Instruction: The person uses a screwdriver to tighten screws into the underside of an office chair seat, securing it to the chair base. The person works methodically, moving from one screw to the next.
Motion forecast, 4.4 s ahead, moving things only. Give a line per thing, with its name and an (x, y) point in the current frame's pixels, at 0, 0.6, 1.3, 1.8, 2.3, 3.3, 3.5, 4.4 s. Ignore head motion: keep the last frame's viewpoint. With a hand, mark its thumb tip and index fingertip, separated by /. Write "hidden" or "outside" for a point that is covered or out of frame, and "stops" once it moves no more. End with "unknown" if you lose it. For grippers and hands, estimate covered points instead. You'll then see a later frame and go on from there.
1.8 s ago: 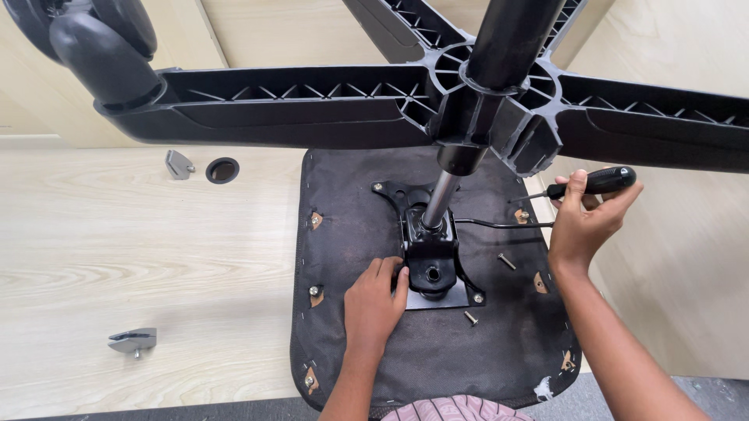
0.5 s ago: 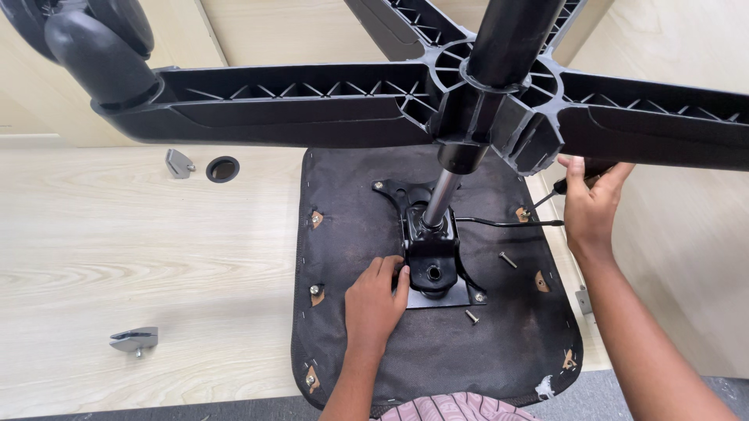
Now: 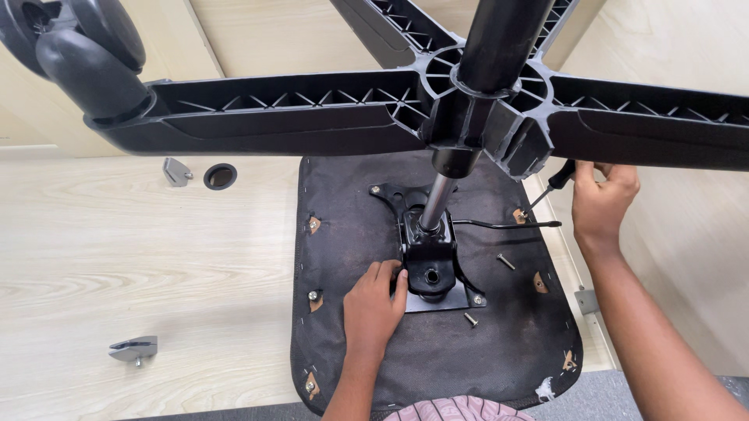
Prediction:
right hand: (584, 148)/(584, 149) (585, 144)/(581, 148) (591, 153)/(586, 156) (601, 154)/(590, 166) (592, 153)/(590, 168) (590, 149)/(578, 173) (578, 151)/(582, 159) (586, 149)/(576, 151)

